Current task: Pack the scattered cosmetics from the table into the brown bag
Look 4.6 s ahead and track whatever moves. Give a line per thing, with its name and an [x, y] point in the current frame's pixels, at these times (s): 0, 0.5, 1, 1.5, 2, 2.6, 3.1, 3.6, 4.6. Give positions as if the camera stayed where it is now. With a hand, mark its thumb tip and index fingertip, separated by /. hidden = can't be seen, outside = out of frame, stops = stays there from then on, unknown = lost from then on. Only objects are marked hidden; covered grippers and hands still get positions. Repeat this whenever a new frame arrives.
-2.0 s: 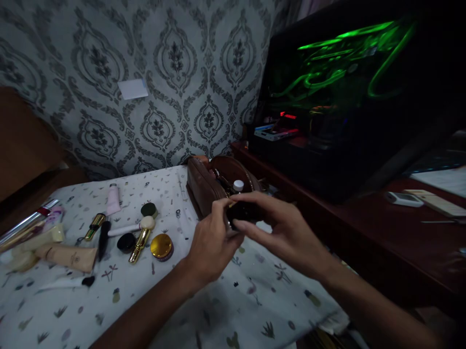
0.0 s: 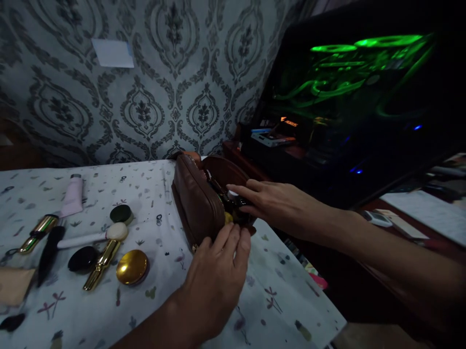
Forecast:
left hand: [234, 259]/[248, 231] [242, 247]/[247, 215] [261, 244]/[258, 221] [259, 250]/[257, 226] [232, 266]/[244, 241] [226, 267]/[240, 251] [226, 269]/[239, 255] [185, 281]/[199, 259] [89, 247]/[94, 236]
right hand: [240, 204]/[227, 187] [246, 187]/[233, 179] [249, 185]/[239, 184] [248, 188]/[239, 191] [250, 236]/[236, 233] [256, 261]/[244, 237] [257, 251]/[240, 235] [241, 279]/[223, 269] [130, 279]/[131, 243]

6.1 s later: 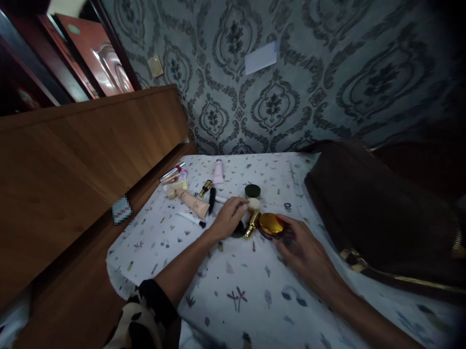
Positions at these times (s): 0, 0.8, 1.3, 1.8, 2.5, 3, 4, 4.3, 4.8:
cream makeup sponge: [172, 193] hidden hidden hidden hidden [211, 222] hidden hidden hidden
beige cosmetic tube: [194, 204] [194, 204] [194, 204] [194, 204] [197, 195] stops
left hand: [245, 205]/[250, 205] [175, 193]/[177, 191] [171, 192]/[172, 195] [187, 221]/[184, 203] [189, 203]/[183, 203] [221, 213]/[211, 215] [326, 220]/[325, 218] [296, 204]/[294, 201] [265, 194]/[254, 187]
right hand: [275, 236]/[274, 215] [276, 235]/[273, 216] [276, 236]/[273, 216] [276, 236]/[274, 216] [277, 237]/[274, 216] [277, 238]/[274, 216] [447, 269]/[413, 235] outside outside

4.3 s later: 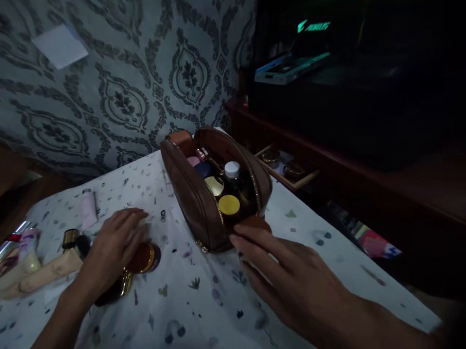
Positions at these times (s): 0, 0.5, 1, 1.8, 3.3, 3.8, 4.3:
dark green round jar: [124, 220] [127, 220] [128, 218] [137, 215] [160, 264] [166, 281] [212, 335]
left hand: [144, 227]/[150, 218] [135, 218]/[128, 211] [138, 218]/[127, 206] [137, 225]/[142, 204] [129, 246]/[157, 224] [129, 247]/[158, 230] [209, 239]/[235, 222]
right hand: [253, 258]/[225, 239] [258, 287]/[231, 260] [251, 272]/[231, 259] [152, 256]/[146, 246] [158, 246]/[153, 235] [166, 295]/[156, 269] outside/[190, 318]

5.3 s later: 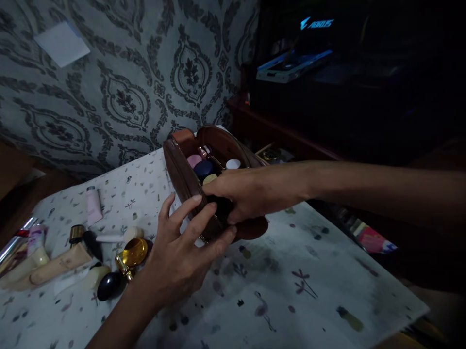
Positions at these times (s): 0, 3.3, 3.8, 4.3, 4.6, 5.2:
red jar with gold lid: [135, 253] [135, 253] [135, 253] [135, 253] [133, 253] [128, 259]
left hand: [209, 240]/[231, 231] [214, 246]/[232, 233] [196, 246]/[227, 234] [101, 255]/[111, 233] [134, 266]/[124, 240] [127, 292]/[113, 260]

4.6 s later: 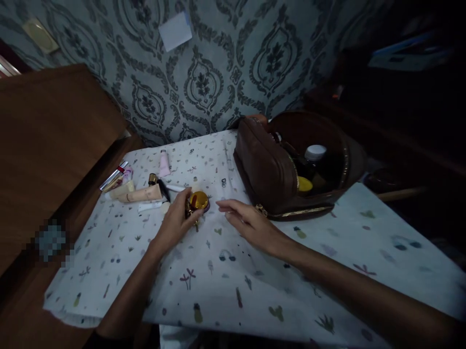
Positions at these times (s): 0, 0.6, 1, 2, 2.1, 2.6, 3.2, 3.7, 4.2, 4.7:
red jar with gold lid: [199, 202] [197, 203] [202, 215] [226, 209] [226, 209] [222, 214] [216, 215] [223, 207] [300, 155] [308, 144]
left hand: [201, 209]/[194, 190] [197, 222]/[192, 197] [205, 220]/[196, 200] [210, 178]/[220, 185] [209, 179]/[218, 185] [202, 180]/[213, 186] [210, 175]/[221, 183] [206, 185]/[219, 187] [265, 144]/[276, 150] [281, 185]/[307, 169]
right hand: [225, 212]/[213, 204] [203, 193]/[200, 187] [215, 201]/[210, 200] [220, 208]/[215, 205] [220, 208]/[215, 206] [213, 217]/[212, 200] [214, 223]/[212, 207] [213, 211]/[217, 202] [304, 163]/[301, 140] [293, 157]/[296, 141]

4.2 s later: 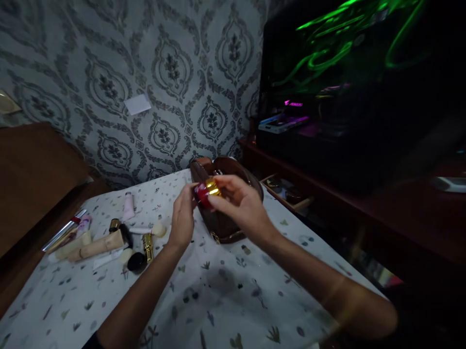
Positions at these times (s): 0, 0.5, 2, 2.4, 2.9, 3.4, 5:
red jar with gold lid: [208, 193] [226, 182] hidden [221, 198] [219, 198] hidden [212, 193]
left hand: [192, 187]/[204, 188] [215, 212]/[226, 199] [215, 217]/[225, 199] [214, 218]/[225, 199] stops
right hand: [206, 198]/[211, 183] [222, 191]/[221, 179] [219, 207]/[214, 205] [224, 179]/[223, 186] [236, 214]/[240, 222] unknown

